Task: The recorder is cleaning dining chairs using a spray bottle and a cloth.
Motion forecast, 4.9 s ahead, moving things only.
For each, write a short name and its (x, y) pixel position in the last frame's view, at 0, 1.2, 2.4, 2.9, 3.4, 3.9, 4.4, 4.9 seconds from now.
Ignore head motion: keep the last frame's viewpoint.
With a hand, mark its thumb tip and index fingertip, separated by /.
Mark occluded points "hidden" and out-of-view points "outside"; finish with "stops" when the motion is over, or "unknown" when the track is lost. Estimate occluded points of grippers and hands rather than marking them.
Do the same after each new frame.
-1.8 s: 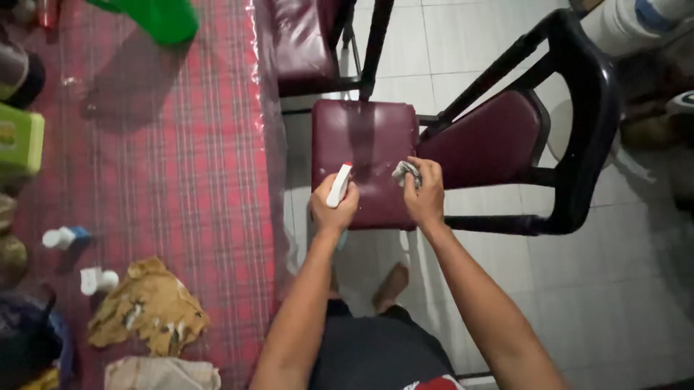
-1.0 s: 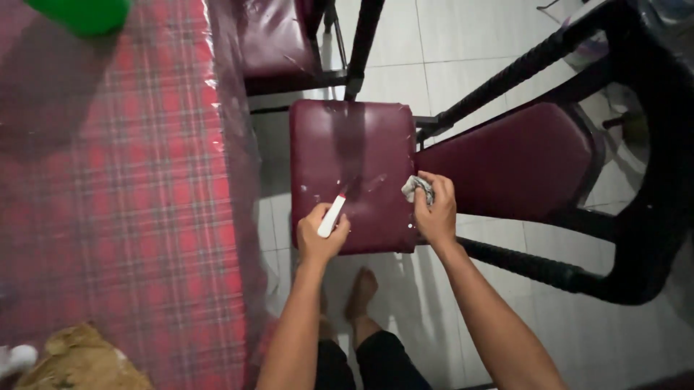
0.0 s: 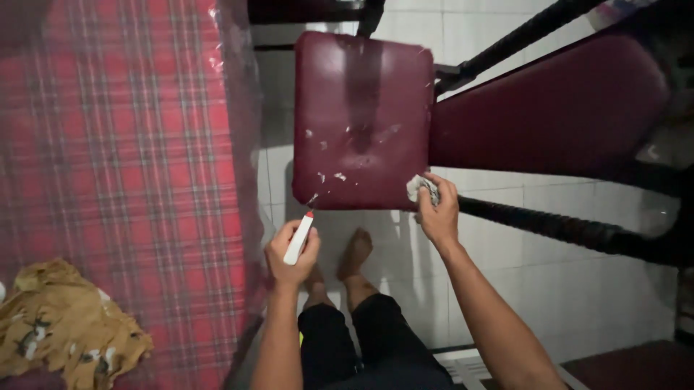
white spray bottle with red nozzle: (298, 239) (293, 214) (327, 161) (318, 149) (312, 130) (292, 107) (286, 93) (292, 56)
crumpled grey-white cloth: (421, 190) (368, 184) (412, 176) (408, 169) (402, 75) (377, 82) (310, 32) (416, 28)
left hand: (314, 230)/(306, 224) (312, 206)/(298, 194) (344, 156)/(335, 151) (334, 142)/(323, 138) (329, 122)/(316, 112) (311, 98)/(299, 87) (298, 82)/(290, 69) (304, 47)/(294, 33)
right hand: (424, 190)/(427, 176) (361, 206)/(367, 182) (396, 190)/(417, 171) (388, 186)/(409, 163) (380, 87)/(404, 67) (367, 101)/(381, 71) (300, 59)/(307, 27) (401, 32)/(425, 21)

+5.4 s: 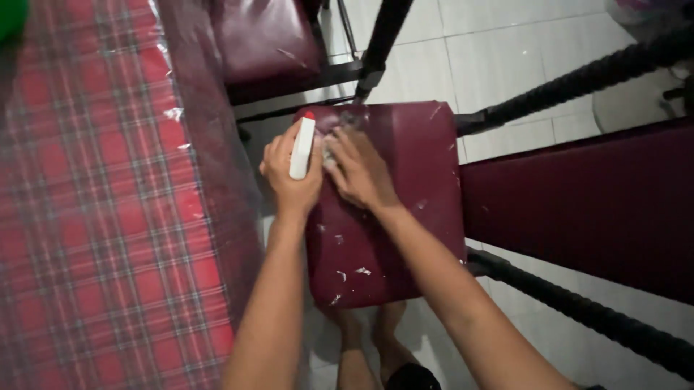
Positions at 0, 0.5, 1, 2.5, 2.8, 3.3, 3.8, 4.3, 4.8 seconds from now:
white spray bottle with red nozzle: (301, 147) (286, 142) (282, 144) (278, 149) (285, 139) (284, 143) (287, 137) (289, 140) (286, 143)
crumpled grey-white cloth: (337, 139) (442, 102) (316, 107) (371, 104) (331, 104) (365, 104) (322, 107) (436, 100) (372, 114)
left hand: (318, 140)/(303, 121) (304, 133)/(292, 123) (296, 133)/(279, 120) (298, 140)/(280, 124) (305, 130)/(286, 110) (303, 132)/(284, 111) (304, 127)/(286, 108) (308, 131)/(290, 115) (304, 133)/(290, 121)
right hand: (331, 162)/(329, 136) (424, 111)/(443, 94) (304, 128)/(304, 105) (372, 110)/(371, 100) (335, 108)/(330, 99) (371, 111)/(366, 94) (326, 130)/(322, 106) (435, 109)/(432, 97) (359, 128)/(357, 120)

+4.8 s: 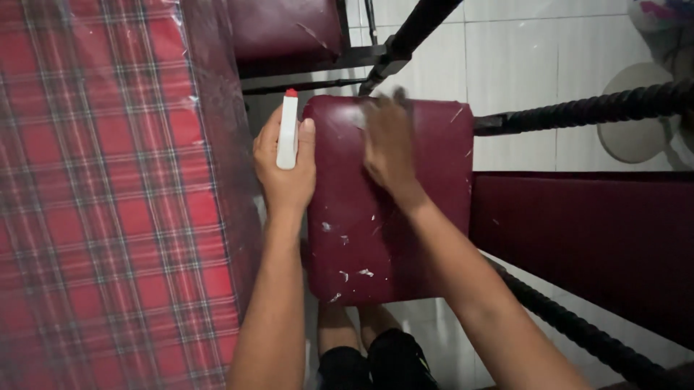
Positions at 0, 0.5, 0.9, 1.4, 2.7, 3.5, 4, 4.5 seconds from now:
white spray bottle with red nozzle: (287, 130) (272, 130) (272, 134) (266, 199) (264, 263) (262, 288) (264, 311) (269, 325)
crumpled grey-white cloth: (380, 106) (307, 174) (313, 120) (295, 152) (286, 216) (320, 161) (290, 249) (363, 254)
left hand: (309, 122)/(294, 105) (290, 121)/(274, 106) (290, 127)/(275, 113) (282, 187)/(265, 170) (279, 251)/(263, 232) (276, 276)/(258, 257) (277, 298)/(261, 278) (284, 313)/(267, 294)
right hand: (365, 120)/(363, 111) (314, 216)/(301, 190) (330, 140)/(310, 124) (301, 193)/(285, 170) (291, 263)/(279, 236) (317, 185)/(315, 158) (296, 291)/(283, 272) (355, 270)/(362, 247)

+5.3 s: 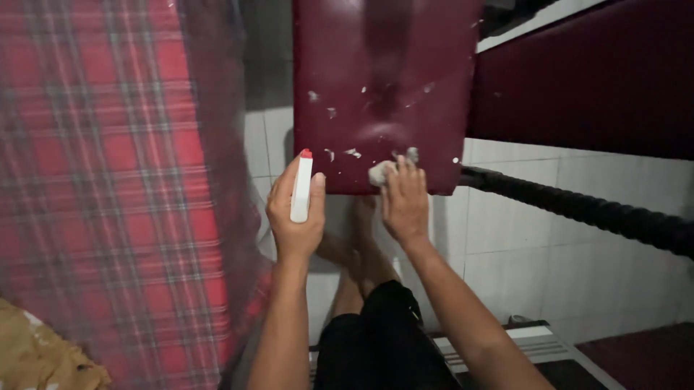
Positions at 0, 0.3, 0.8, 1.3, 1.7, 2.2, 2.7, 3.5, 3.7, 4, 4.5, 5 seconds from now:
white spray bottle with red nozzle: (301, 187) (327, 187) (405, 192) (416, 180) (415, 177) (372, 159) (363, 163) (418, 163) (428, 157) (440, 146) (421, 132) (396, 106)
crumpled grey-white cloth: (388, 168) (466, 163) (463, 158) (465, 158) (446, 151) (384, 111) (434, 77) (450, 151) (449, 161) (454, 153) (448, 95) (441, 89)
left hand: (318, 176)/(305, 155) (345, 176)/(333, 153) (418, 198)/(415, 173) (427, 183)/(420, 163) (432, 172)/(424, 157) (391, 154)/(382, 135) (383, 157)/(372, 138) (430, 168)/(424, 146) (440, 161)/(433, 142) (452, 149)/(446, 131) (437, 134)/(427, 117) (415, 102)/(403, 88)
right hand: (386, 186)/(391, 162) (449, 171)/(470, 156) (446, 168)/(474, 155) (447, 167)/(474, 154) (424, 171)/(445, 146) (367, 150)/(378, 111) (402, 88)/(440, 65) (439, 175)/(456, 151) (435, 190)/(450, 165) (426, 181)/(449, 155) (426, 105)/(456, 84) (419, 114)/(439, 82)

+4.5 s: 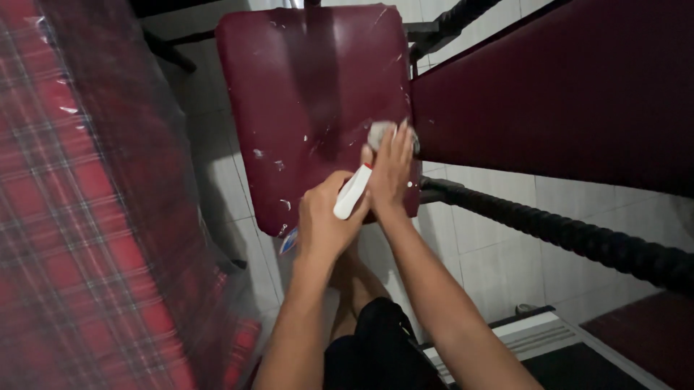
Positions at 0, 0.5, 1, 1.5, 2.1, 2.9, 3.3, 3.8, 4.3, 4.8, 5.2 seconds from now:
white spray bottle with red nozzle: (352, 192) (319, 175) (293, 158) (272, 152) (263, 134) (244, 123) (231, 99) outside (308, 13) (300, 63) (312, 91)
crumpled grey-white cloth: (388, 135) (380, 132) (320, 126) (290, 88) (376, 37) (266, 11) (249, 16) outside (372, 63) (382, 66) (384, 144)
left hand: (369, 192)/(356, 176) (336, 170)/(324, 157) (314, 151)/(300, 135) (292, 145)/(277, 128) (282, 128)/(271, 115) (263, 111)/(252, 97) (252, 85)/(241, 74) outside (331, 2)/outside (326, 56)/(318, 30) (338, 84)/(333, 60)
right hand: (369, 148)/(393, 124) (363, 158)/(376, 125) (312, 173)/(308, 138) (289, 119)/(304, 75) (347, 49)/(387, 30) (254, 8)/(274, 9) (251, 21)/(253, 14) (391, 2)/outside (360, 83)/(377, 54) (382, 80)/(395, 50) (388, 159)/(395, 132)

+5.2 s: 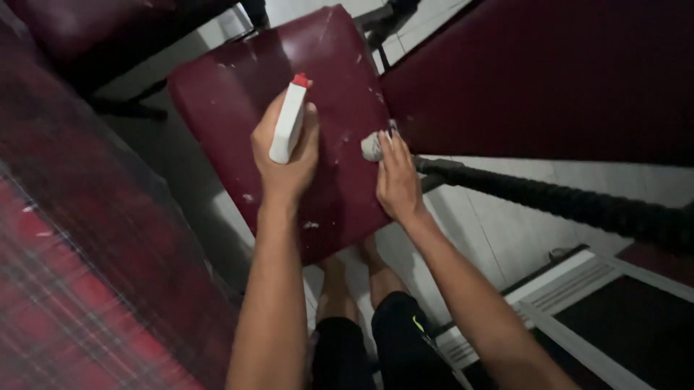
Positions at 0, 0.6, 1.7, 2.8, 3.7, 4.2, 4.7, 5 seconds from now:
white spray bottle with red nozzle: (288, 121) (345, 220) (347, 226) (334, 227) (293, 288) (257, 317) (211, 338) (201, 342)
crumpled grey-white cloth: (375, 145) (397, 181) (426, 177) (374, 230) (372, 235) (373, 223) (303, 253) (306, 250)
left hand: (314, 107)/(302, 83) (368, 199)/(355, 181) (365, 205)/(355, 187) (351, 213)/(335, 195) (307, 264)/(291, 245) (271, 290)/(255, 271) (221, 309)/(202, 288) (203, 316)/(185, 297)
right hand: (384, 159)/(384, 130) (404, 186)/(408, 161) (426, 185)/(427, 176) (392, 213)/(413, 214) (398, 241)/(396, 216) (394, 230)/(367, 234) (338, 265)/(316, 267) (333, 268)/(302, 277)

